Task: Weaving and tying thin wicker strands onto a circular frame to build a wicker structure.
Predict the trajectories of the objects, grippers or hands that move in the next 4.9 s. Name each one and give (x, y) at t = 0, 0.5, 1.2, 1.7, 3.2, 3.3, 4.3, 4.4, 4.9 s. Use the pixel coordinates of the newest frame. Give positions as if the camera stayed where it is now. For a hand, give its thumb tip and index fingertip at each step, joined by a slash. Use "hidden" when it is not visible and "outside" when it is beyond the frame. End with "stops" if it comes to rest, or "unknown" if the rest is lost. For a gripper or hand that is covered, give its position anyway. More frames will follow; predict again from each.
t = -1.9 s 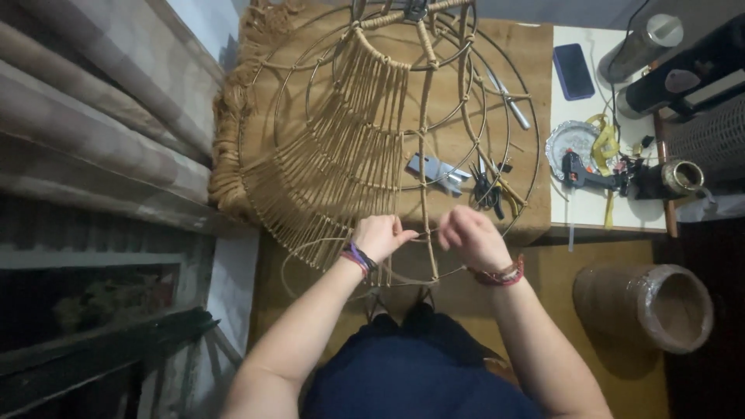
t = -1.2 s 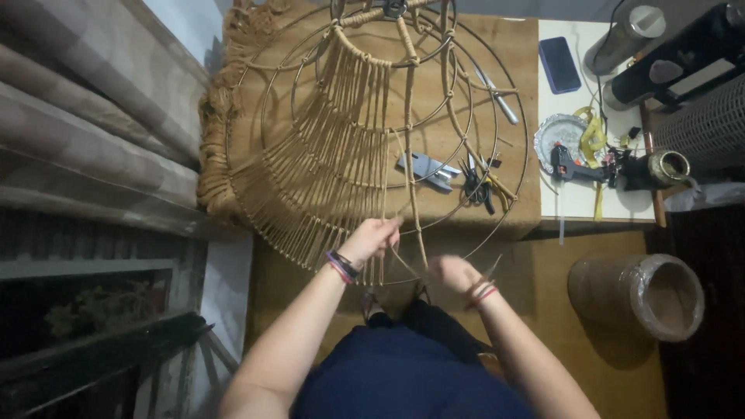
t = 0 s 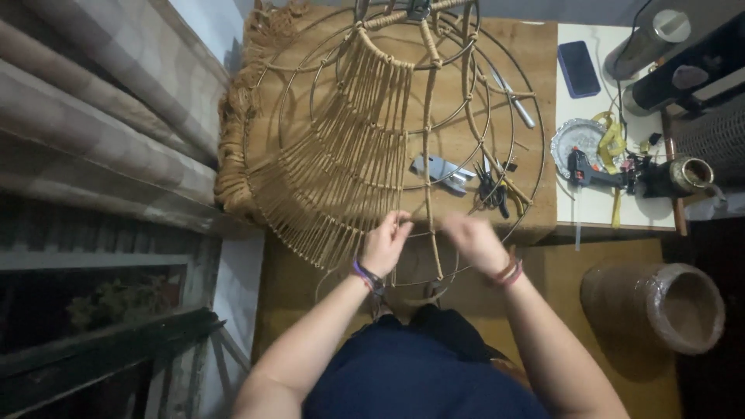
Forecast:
thin tan wicker strand: (407, 239) (399, 224) (410, 226) (417, 215) (442, 293) (469, 301) (462, 297) (458, 305) (456, 292)
left hand: (410, 228)/(406, 227) (399, 231)/(400, 220) (410, 249)/(407, 228) (417, 238)/(415, 221) (412, 241)/(421, 248) (411, 245)/(420, 252) (431, 258)/(449, 280) (434, 258)/(438, 282) (428, 265)/(443, 272)
right hand: (450, 227)/(447, 236) (445, 208)/(437, 194) (447, 213)/(439, 204) (443, 206)/(433, 193) (500, 281)/(487, 286) (546, 278)/(529, 286) (493, 314)/(499, 320) (483, 316)/(482, 312) (470, 286)/(461, 288)

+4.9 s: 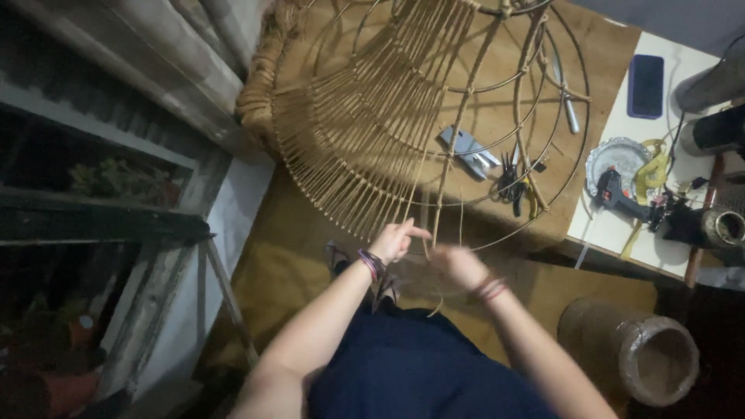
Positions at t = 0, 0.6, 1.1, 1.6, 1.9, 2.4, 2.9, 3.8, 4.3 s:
thin tan wicker strand: (428, 254) (422, 274) (418, 245) (428, 228) (413, 247) (408, 263) (432, 247) (418, 256) (422, 258)
left hand: (411, 221)/(422, 233) (413, 228)/(405, 243) (410, 227)/(408, 248) (416, 230)/(411, 249) (412, 235)/(410, 241) (415, 230)/(397, 242) (412, 226)/(410, 252) (409, 239)/(412, 245) (410, 240)/(407, 246)
right hand: (443, 252)/(435, 252) (506, 138)/(493, 152) (436, 215)/(425, 218) (446, 257)/(441, 255) (456, 238)/(448, 236) (463, 182)/(452, 178) (441, 269)/(446, 268) (449, 251)/(445, 256) (480, 204)/(468, 218)

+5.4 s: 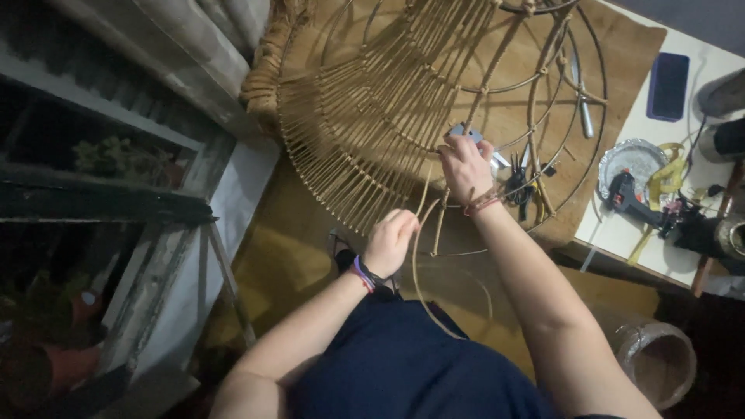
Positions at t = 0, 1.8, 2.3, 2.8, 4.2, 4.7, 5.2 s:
thin tan wicker strand: (416, 250) (428, 266) (426, 244) (439, 222) (393, 326) (410, 251) (418, 302)
left hand: (415, 220)/(416, 230) (421, 208)/(417, 202) (424, 204)/(427, 199) (397, 230)/(416, 233) (415, 263)/(402, 272) (413, 277)/(399, 274) (409, 271)/(396, 273)
right hand: (448, 152)/(442, 147) (415, 213)/(410, 204) (426, 181)/(422, 182) (433, 267)/(425, 275) (473, 209)/(456, 212) (447, 249)/(435, 240) (432, 261)/(418, 255)

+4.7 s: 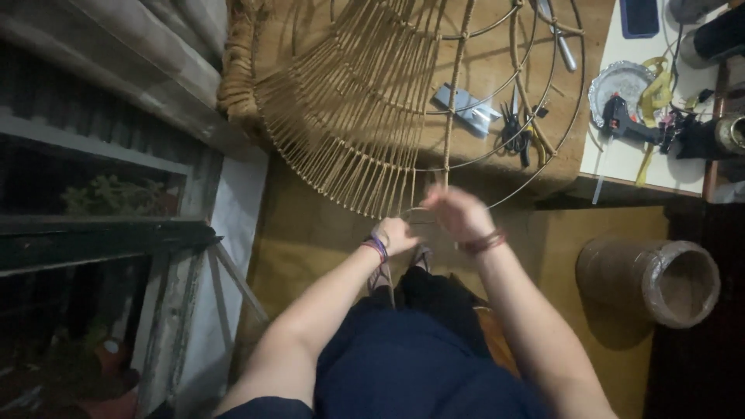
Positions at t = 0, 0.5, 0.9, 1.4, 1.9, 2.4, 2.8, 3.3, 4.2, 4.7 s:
thin tan wicker strand: (412, 212) (431, 258) (420, 226) (421, 218) (429, 215) (427, 226) (429, 224) (419, 267) (420, 256) (398, 237)
left hand: (421, 236)/(408, 239) (416, 233)/(404, 239) (408, 212)/(406, 237) (406, 209)/(406, 236) (408, 211)/(414, 240) (402, 208)/(412, 234) (409, 237)/(397, 237) (414, 237)/(398, 241) (392, 223)/(404, 225) (387, 230)/(397, 225)
right hand: (445, 198)/(432, 193) (434, 214)/(420, 213) (436, 269)/(441, 274) (450, 279)/(455, 283) (450, 277)/(456, 282) (435, 255)/(440, 258) (468, 167)/(449, 173) (462, 183)/(448, 185) (455, 267)/(456, 270) (421, 255)/(426, 250)

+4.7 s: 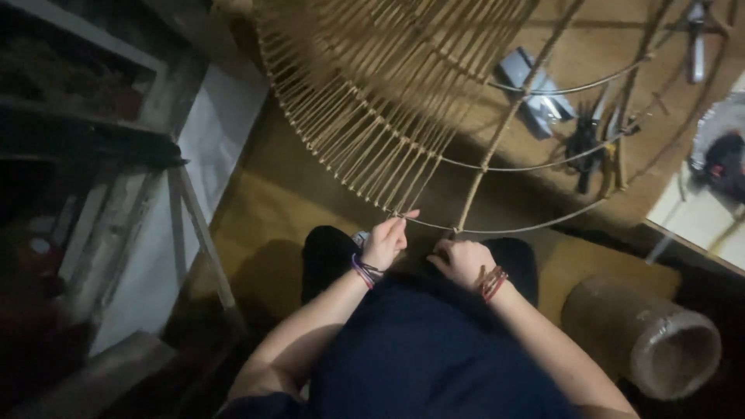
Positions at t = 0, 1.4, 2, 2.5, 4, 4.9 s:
thin tan wicker strand: (412, 228) (448, 210) (404, 225) (411, 221) (431, 203) (408, 262)
left hand: (402, 217)/(416, 215) (441, 183)/(442, 160) (403, 222)/(414, 233) (406, 234)/(400, 238) (407, 256)/(389, 257) (403, 251)/(390, 250)
right hand: (433, 258)/(441, 253) (441, 220)/(439, 220) (439, 281)/(438, 284) (436, 269)/(427, 274) (440, 261)/(425, 255) (447, 253)/(427, 257)

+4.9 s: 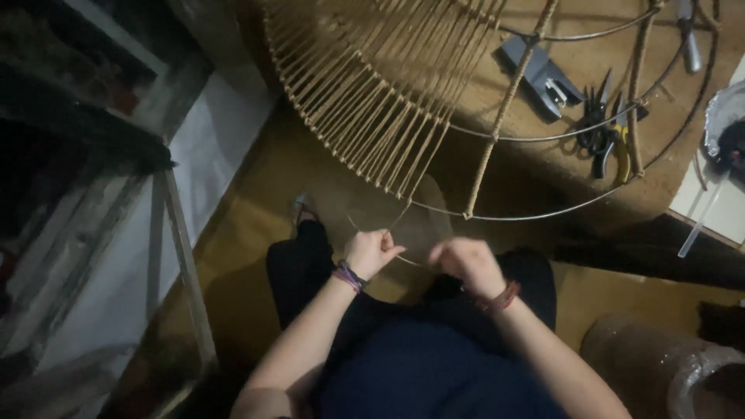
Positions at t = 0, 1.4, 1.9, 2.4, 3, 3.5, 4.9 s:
thin tan wicker strand: (410, 261) (423, 255) (431, 249) (400, 299) (457, 121) (461, 111) (429, 215)
left hand: (404, 251)/(391, 252) (406, 254)/(387, 260) (402, 244)/(396, 263) (381, 227)/(390, 235) (428, 109)/(424, 100) (435, 137)/(421, 93) (423, 229)/(424, 241)
right hand: (452, 244)/(431, 252) (445, 255)/(431, 234) (444, 253)/(436, 247) (445, 280)/(449, 274) (465, 116)/(462, 110) (460, 102)/(461, 109) (454, 266)/(452, 263)

